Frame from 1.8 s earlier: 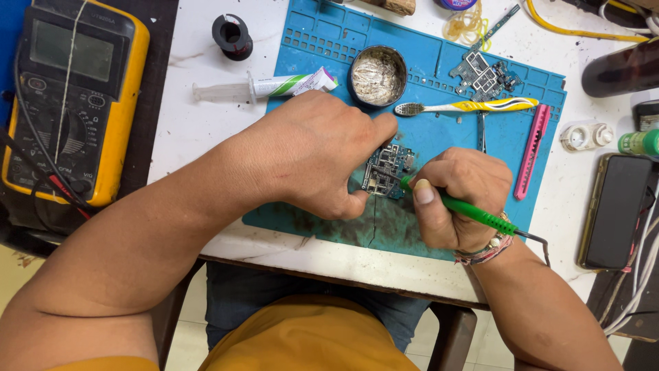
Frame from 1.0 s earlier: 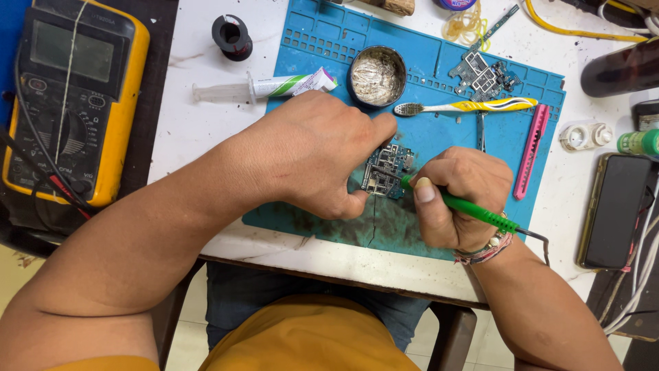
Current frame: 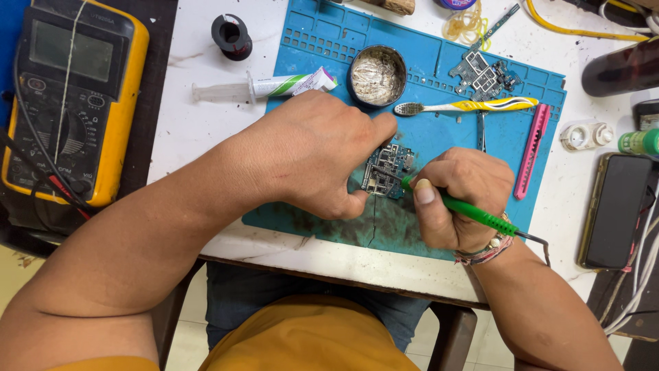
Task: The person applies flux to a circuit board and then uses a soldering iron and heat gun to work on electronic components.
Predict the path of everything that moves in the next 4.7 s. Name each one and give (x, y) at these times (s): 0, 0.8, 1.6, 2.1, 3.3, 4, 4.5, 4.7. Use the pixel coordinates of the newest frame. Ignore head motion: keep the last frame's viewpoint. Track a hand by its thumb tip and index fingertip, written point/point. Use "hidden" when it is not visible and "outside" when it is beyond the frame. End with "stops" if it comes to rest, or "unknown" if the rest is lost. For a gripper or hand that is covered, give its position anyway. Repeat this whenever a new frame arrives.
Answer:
green soldering iron: (454, 205) (458, 203) (456, 200) (541, 162) (519, 142) (466, 200) (457, 198) (452, 197)
right hand: (421, 177)/(426, 183) (423, 175)/(429, 183) (423, 174)/(429, 181) (514, 137)/(500, 136) (495, 120)/(496, 113) (439, 177)/(440, 181) (425, 175)/(429, 182) (420, 178)/(426, 181)

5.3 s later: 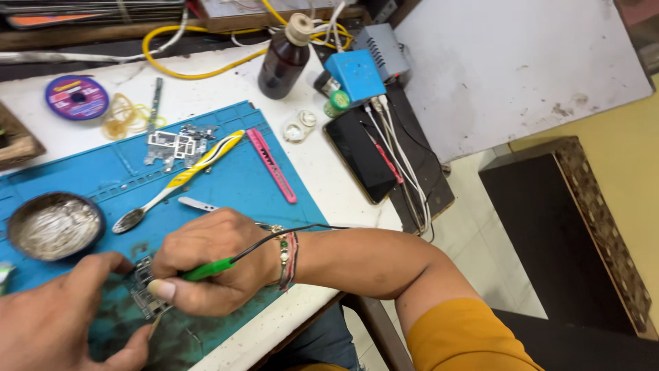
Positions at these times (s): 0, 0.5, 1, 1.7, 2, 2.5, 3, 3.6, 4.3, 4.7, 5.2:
green soldering iron: (194, 274) (232, 262) (213, 266) stops
left hand: (152, 328)/(123, 261) (158, 332)/(129, 275) (135, 349)/(105, 293) (138, 346)/(99, 300) stops
right hand: (164, 290)/(170, 283) (198, 267)/(206, 266) (177, 273)/(187, 272) stops

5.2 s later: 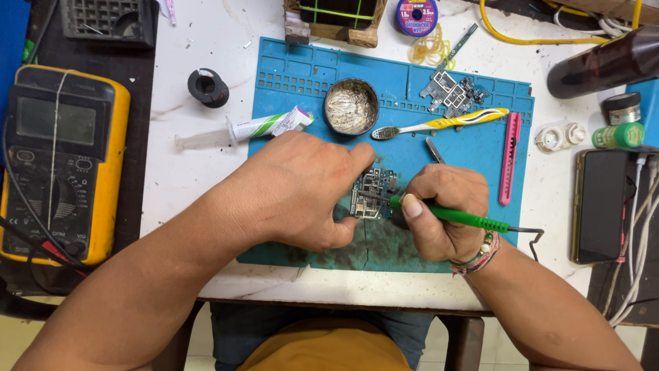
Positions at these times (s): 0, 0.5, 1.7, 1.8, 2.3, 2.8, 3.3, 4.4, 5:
green soldering iron: (442, 212) (441, 214) (440, 213) (440, 214) (440, 214) (441, 214) (441, 214) (502, 207) hidden
left hand: (347, 227)/(346, 171) (347, 226)/(345, 171) (345, 227)/(346, 170) (345, 227)/(346, 170) (346, 226)/(345, 171) (345, 226)/(345, 171) (344, 227)/(344, 171) (348, 224)/(346, 168) (351, 232)/(361, 167)
right hand: (409, 194)/(415, 199) (409, 197)/(415, 200) (408, 195)/(413, 199) (408, 195)/(414, 200) (407, 196)/(414, 201) (409, 195)/(415, 201) (409, 195)/(415, 201) (462, 178)/(465, 187) outside

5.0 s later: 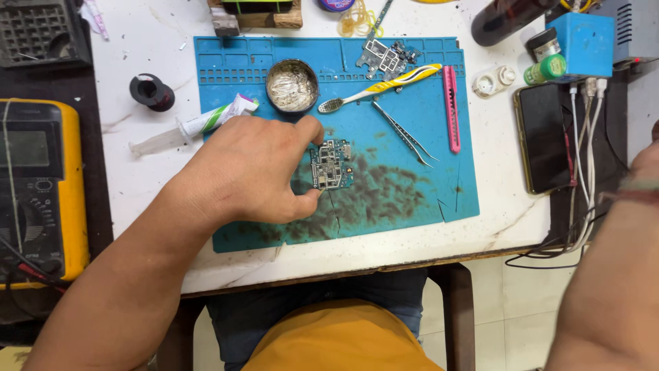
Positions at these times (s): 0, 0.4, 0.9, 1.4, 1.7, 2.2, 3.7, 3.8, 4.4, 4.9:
metal tweezers: (405, 134) (405, 134) (405, 134) (442, 108) (428, 82) (404, 136) (401, 135) (402, 134) (412, 98) (416, 90)
left hand: (310, 198)/(309, 137) (311, 197)/(310, 138) (314, 196)/(309, 138) (299, 147)/(299, 103) (249, 93)/(257, 74) (243, 91)/(249, 75) (287, 132)/(294, 121) (294, 155)/(295, 143) (236, 215)/(224, 215) outside
right hand: (628, 93)/(623, 108) (582, 94)/(590, 101) (474, 115)/(491, 107) (418, 131)/(412, 116) (393, 99)/(396, 83) (362, 140)/(370, 130) (360, 140)/(367, 131) (360, 141)/(369, 130) (375, 111)/(383, 102) (402, 122)/(389, 100)

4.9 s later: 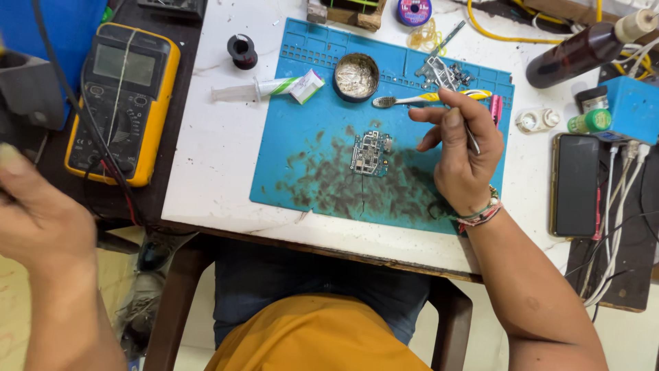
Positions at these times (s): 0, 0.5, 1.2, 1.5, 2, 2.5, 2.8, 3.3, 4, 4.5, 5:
metal tweezers: (460, 115) (376, 223) (420, 201) (492, 207) (436, 128) (431, 129) (428, 132) (426, 134) (423, 147) (414, 154) (413, 154)
black and yellow heat gun: (12, 155) (386, 191) (409, 193) (367, 174) (301, 65) (304, 56) (302, 58) (304, 58) stops
left hand: (93, 154)/(67, 150) (338, 241)/(306, 216) (374, 255)/(356, 217) (316, 221)/(319, 169) (302, 5)/(296, 44) (306, 15)/(307, 49) (301, 10)/(303, 49) (306, 16)/(308, 56) (298, 10)/(308, 56) (312, 16)/(319, 64) (312, 17)/(321, 63)
right hand: (449, 115)/(442, 94) (366, 231)/(365, 230) (398, 216)/(394, 208) (434, 227)/(447, 212) (428, 121)/(424, 117) (413, 134)/(416, 120) (410, 135)/(414, 124) (409, 136)/(412, 127) (405, 154)/(408, 144) (399, 163)/(400, 153) (399, 162)/(399, 152)

